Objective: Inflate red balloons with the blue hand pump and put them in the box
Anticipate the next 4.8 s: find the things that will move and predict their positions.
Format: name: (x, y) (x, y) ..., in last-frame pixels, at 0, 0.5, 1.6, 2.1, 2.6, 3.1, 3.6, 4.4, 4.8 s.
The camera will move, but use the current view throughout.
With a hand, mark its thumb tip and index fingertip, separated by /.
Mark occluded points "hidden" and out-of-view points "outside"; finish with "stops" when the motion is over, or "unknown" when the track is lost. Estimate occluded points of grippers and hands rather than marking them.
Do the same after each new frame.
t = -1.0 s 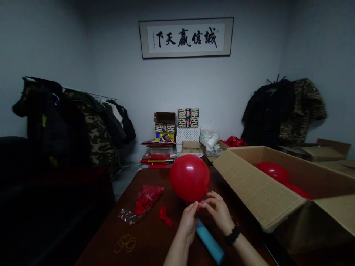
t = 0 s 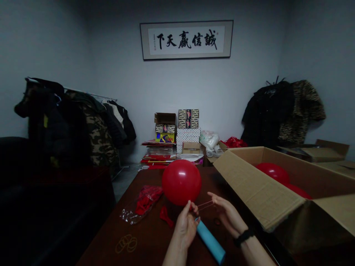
inflated red balloon: (181, 183) (205, 177) (209, 192) (202, 186) (203, 180) (214, 181) (210, 206) (196, 197) (203, 212)
thin rubber band: (205, 205) (207, 219) (201, 203) (203, 196) (202, 200) hidden hidden hidden hidden
left hand: (190, 200)/(192, 208) (191, 193)/(191, 203) (206, 208)/(205, 215) (203, 197)/(205, 209) (206, 203)/(208, 209) (198, 196)/(200, 203) (201, 199)/(201, 198) (200, 204)/(200, 205) (193, 204)/(204, 202)
right hand: (214, 201)/(209, 197) (215, 227)/(222, 235) (201, 208)/(197, 195) (205, 204)/(200, 190) (203, 211)/(197, 193) (206, 200)/(195, 188) (204, 200)/(199, 197) (201, 202)/(197, 203) (201, 206)/(196, 206)

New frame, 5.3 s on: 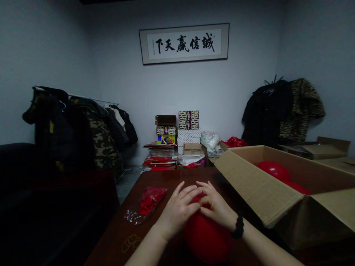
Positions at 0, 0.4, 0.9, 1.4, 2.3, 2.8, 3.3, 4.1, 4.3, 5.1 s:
inflated red balloon: (206, 228) (207, 233) (202, 237) (195, 239) (197, 243) (196, 245) (195, 243) (198, 236) (200, 233) (198, 246)
left hand: (199, 210)/(203, 207) (196, 209)/(200, 206) (188, 218)/(194, 219) (192, 214)/(193, 221) (183, 206)/(183, 221) (187, 213)/(191, 204) (195, 227)/(195, 210) (190, 218)/(191, 224) (193, 221)/(193, 223) (193, 219)/(192, 224)
right hand: (198, 209)/(197, 211) (197, 213)/(197, 215) (197, 211)/(196, 215) (194, 216)/(197, 220) (197, 218)/(194, 218) (192, 224)/(194, 229) (189, 226)/(191, 229) (194, 217)/(186, 210) (192, 219)/(184, 220) (195, 217)/(190, 218)

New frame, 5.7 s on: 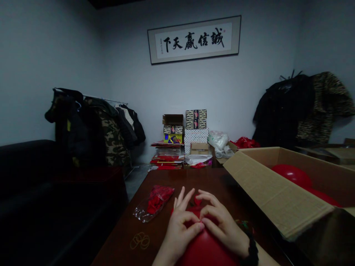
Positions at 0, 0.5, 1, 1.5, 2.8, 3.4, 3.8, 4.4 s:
inflated red balloon: (205, 245) (204, 253) (205, 258) (201, 259) (208, 257) (206, 259) (206, 253) (208, 255)
thin rubber band: hidden hidden hidden hidden (207, 239) (205, 227) (203, 220) (203, 222)
left hand: (204, 225)/(200, 230) (203, 226)/(199, 231) (205, 237)/(199, 237) (206, 233)/(200, 235) (206, 234)/(202, 238) (200, 223)/(198, 230) (201, 224)/(202, 230) (197, 222)/(202, 224)
right hand: (204, 221)/(200, 222) (203, 226)/(197, 223) (200, 230)/(194, 230) (204, 229)/(201, 230) (218, 241)/(220, 247) (214, 231)/(204, 230) (208, 219)/(199, 207) (199, 227)/(198, 214)

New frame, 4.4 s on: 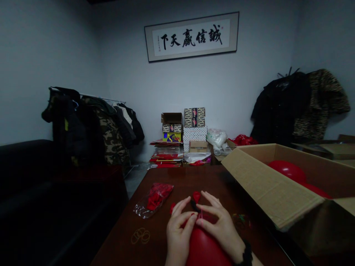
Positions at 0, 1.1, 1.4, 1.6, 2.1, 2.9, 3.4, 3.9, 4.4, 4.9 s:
inflated red balloon: (205, 245) (206, 248) (210, 243) (214, 239) (203, 228) (197, 220) (202, 203) (215, 186) (229, 166) (262, 158)
left hand: (195, 216)/(200, 218) (197, 224)/(206, 224) (194, 223)/(205, 224) (195, 218)/(203, 219) (191, 206)/(198, 208) (189, 201)/(194, 200) (195, 197)/(200, 196) (208, 193)/(209, 194) (224, 188)/(226, 189) (269, 188)/(275, 189)
right hand: (198, 220)/(197, 208) (198, 229)/(199, 231) (196, 229)/(200, 229) (197, 223)/(201, 225) (197, 209)/(199, 211) (197, 204)/(197, 202) (204, 197)/(201, 196) (215, 195)/(211, 189) (231, 188)/(239, 161) (271, 184)/(281, 151)

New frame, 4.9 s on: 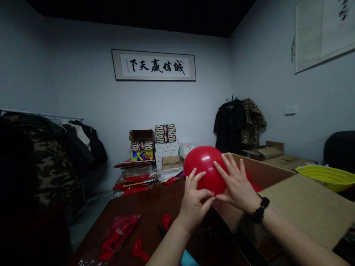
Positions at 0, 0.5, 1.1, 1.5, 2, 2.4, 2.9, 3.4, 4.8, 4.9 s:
inflated red balloon: (206, 171) (228, 166) (226, 161) (220, 160) (230, 159) (257, 161) (252, 168) (245, 168) (229, 174) (229, 174)
left hand: (211, 198)/(215, 197) (230, 180)/(232, 182) (235, 169)/(238, 169) (239, 168)/(243, 168) (249, 162)/(252, 162) (251, 164)/(253, 164) (245, 168)/(246, 164) (243, 171)/(244, 165) (191, 221)/(193, 201) (184, 231)/(187, 209)
right hand: (215, 193)/(215, 164) (230, 177)/(224, 172) (239, 168)/(235, 161) (243, 167)/(239, 161) (250, 163)/(247, 160) (251, 162)/(249, 157) (258, 167)/(257, 160) (256, 169)/(254, 159) (204, 206)/(199, 191) (198, 212)/(193, 197)

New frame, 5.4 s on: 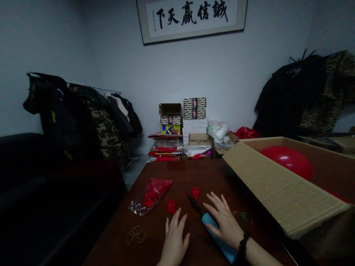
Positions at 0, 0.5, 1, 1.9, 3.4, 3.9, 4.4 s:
blue hand pump: (215, 230) (215, 230) (211, 227) (210, 225) (205, 236) stops
left hand: (183, 236)/(187, 215) (178, 229)/(181, 215) (178, 223)/(183, 223) (177, 222)/(180, 222) (171, 203)/(172, 204) stops
right hand: (209, 223)/(204, 205) (205, 231)/(201, 213) (209, 229)/(204, 212) (212, 229)/(210, 215) (212, 244)/(204, 227) (212, 245)/(204, 227) (209, 243)/(203, 226)

